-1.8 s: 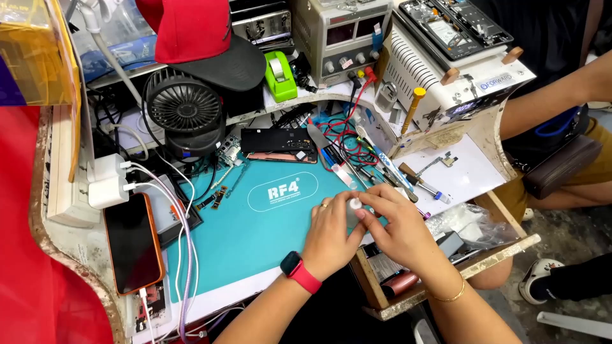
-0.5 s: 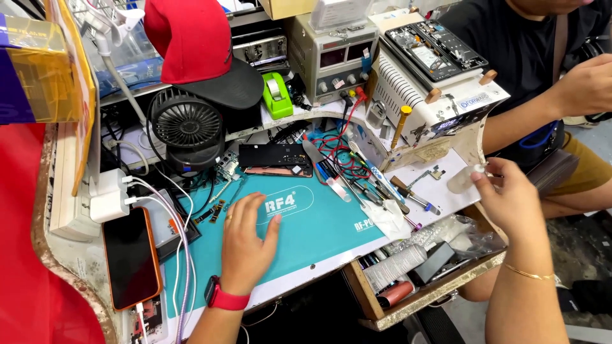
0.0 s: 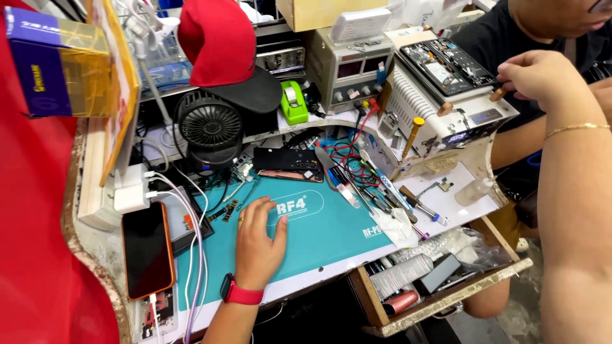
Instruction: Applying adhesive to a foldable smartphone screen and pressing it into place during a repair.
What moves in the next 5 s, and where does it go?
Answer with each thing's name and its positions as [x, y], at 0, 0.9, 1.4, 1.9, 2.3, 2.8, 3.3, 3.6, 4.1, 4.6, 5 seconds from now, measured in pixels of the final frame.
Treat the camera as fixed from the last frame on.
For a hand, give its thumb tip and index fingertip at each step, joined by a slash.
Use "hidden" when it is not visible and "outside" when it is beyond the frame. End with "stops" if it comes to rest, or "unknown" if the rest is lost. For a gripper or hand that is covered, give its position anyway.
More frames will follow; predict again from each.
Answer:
small translucent needle-tip bottle: [474, 191] [474, 191] [474, 191] [474, 191] [474, 191] [470, 190] [384, 258] [339, 262] [339, 260] [356, 278] [361, 255]
black foldable smartphone: [447, 67] [359, 152] [303, 206] [285, 244] [277, 242] [291, 244] [291, 237] stops
left hand: [283, 218]/[276, 206] [260, 210]/[254, 201] [289, 245]/[294, 226] [272, 259]/[277, 246] [250, 221]/[262, 214] [273, 222]/[271, 216] [294, 252]/[278, 208] [255, 227]/[260, 210] [256, 229]/[263, 213] [259, 228]/[262, 213] [262, 220]/[265, 205]

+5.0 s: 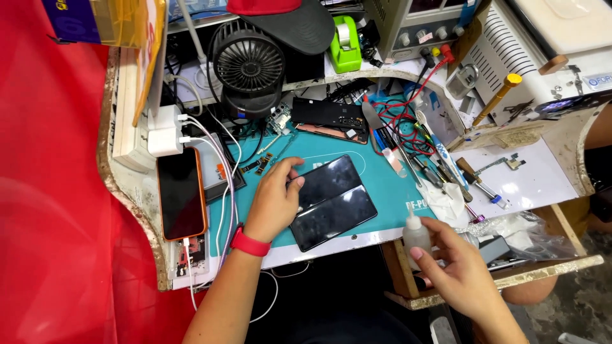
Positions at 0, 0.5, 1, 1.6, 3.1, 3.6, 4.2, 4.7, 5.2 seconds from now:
small translucent needle-tip bottle: [418, 244] [355, 227] [335, 226] [346, 227] [563, 183] [561, 178] [568, 175] stops
left hand: [298, 180]/[303, 164] [291, 157]/[303, 152] [289, 158]/[303, 152] [289, 159]/[303, 153] [364, 207]/[370, 203] [405, 235]/[397, 230] [404, 227]/[395, 224] [328, 208]/[329, 203] [303, 210]/[303, 205]
right hand: [414, 251]/[414, 224] [360, 234]/[347, 207] [344, 235]/[331, 208] [362, 235]/[338, 215] [556, 184]/[590, 175] [552, 180]/[574, 182] [460, 208]/[466, 197] [482, 186]/[478, 179] [439, 164]/[439, 169]

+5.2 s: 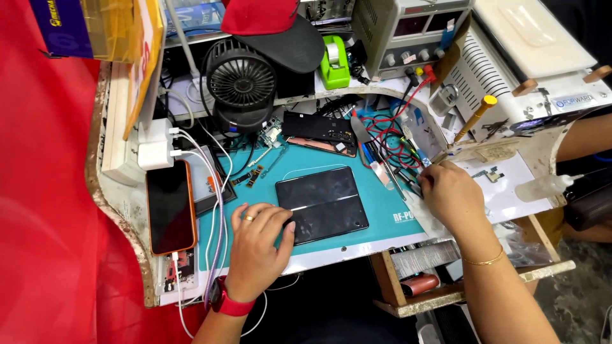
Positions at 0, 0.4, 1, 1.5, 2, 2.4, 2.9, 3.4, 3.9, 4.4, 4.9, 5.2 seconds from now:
thin dark-handled blade tool: hidden [431, 171] [367, 222] [392, 233] [399, 236] [394, 235] [376, 218] [366, 211] [363, 212] stops
left hand: [292, 224]/[292, 217] [295, 223]/[297, 217] [352, 204]/[348, 216] [305, 175]/[295, 197] [326, 206]/[316, 170] [320, 203]/[317, 171] [347, 233]/[351, 217] [347, 226]/[354, 217] [344, 224]/[352, 217] [343, 223]/[354, 214] [346, 223]/[355, 213] [348, 223]/[356, 213]
right hand: [423, 176]/[423, 181] [447, 184]/[447, 187] [367, 228]/[367, 228] [385, 229]/[383, 233] [388, 214]/[383, 227] [382, 214]/[374, 216] [370, 209]/[374, 221] [368, 211]/[370, 221] stops

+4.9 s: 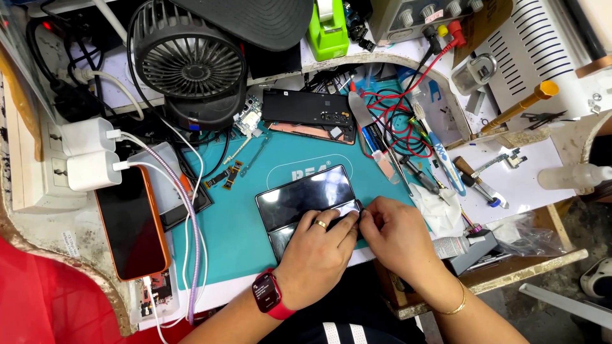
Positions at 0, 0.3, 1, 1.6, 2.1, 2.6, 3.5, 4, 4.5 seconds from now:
thin dark-handled blade tool: [361, 214] [362, 213] [364, 213] [363, 212] [362, 213] [362, 212] hidden hidden [370, 233]
right hand: [366, 215]/[371, 225] [367, 216]/[372, 227] [370, 215]/[374, 227] [369, 214]/[372, 226] [369, 214]/[372, 227] [368, 213]/[372, 227] [374, 237]/[386, 250] [365, 218]/[375, 230] [376, 243]/[386, 254]

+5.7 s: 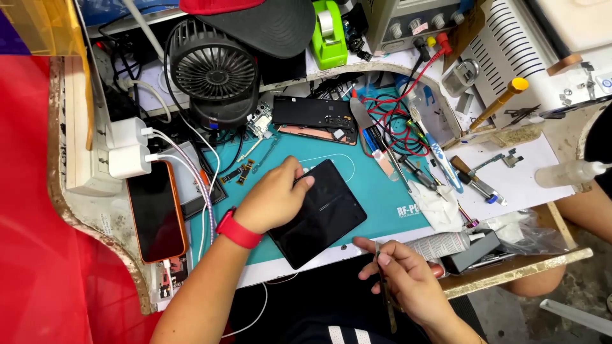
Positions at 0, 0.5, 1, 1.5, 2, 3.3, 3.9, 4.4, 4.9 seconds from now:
thin dark-handled blade tool: [386, 291] [376, 254] [369, 259] [359, 206] [349, 200] [347, 200] [349, 203] [350, 205] [351, 208]
left hand: [309, 179]/[296, 181] [286, 205]/[291, 204] [285, 211]/[262, 186] [334, 224]/[339, 206] stops
right hand: [381, 255]/[379, 263] [373, 242]/[371, 253] [364, 249]/[363, 261] [361, 207]/[362, 212] [354, 202]/[356, 211] [351, 205]/[355, 214] [347, 192]/[351, 200] [355, 210]/[359, 218] [358, 212]/[359, 222]

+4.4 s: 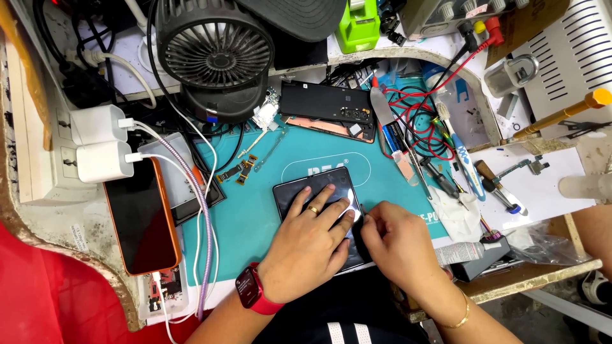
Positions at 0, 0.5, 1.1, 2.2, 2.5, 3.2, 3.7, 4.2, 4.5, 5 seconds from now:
left hand: [349, 239]/[354, 212] [349, 240]/[354, 213] [356, 251]/[354, 211] [359, 270]/[353, 211] stops
right hand: [370, 220]/[373, 229] [373, 222]/[374, 234] [371, 223]/[375, 235] [364, 213]/[369, 222] [357, 188]/[364, 198] [363, 211]/[370, 221] [367, 213]/[369, 220] [366, 214]/[368, 220] [362, 204]/[365, 212] [357, 191]/[360, 199]

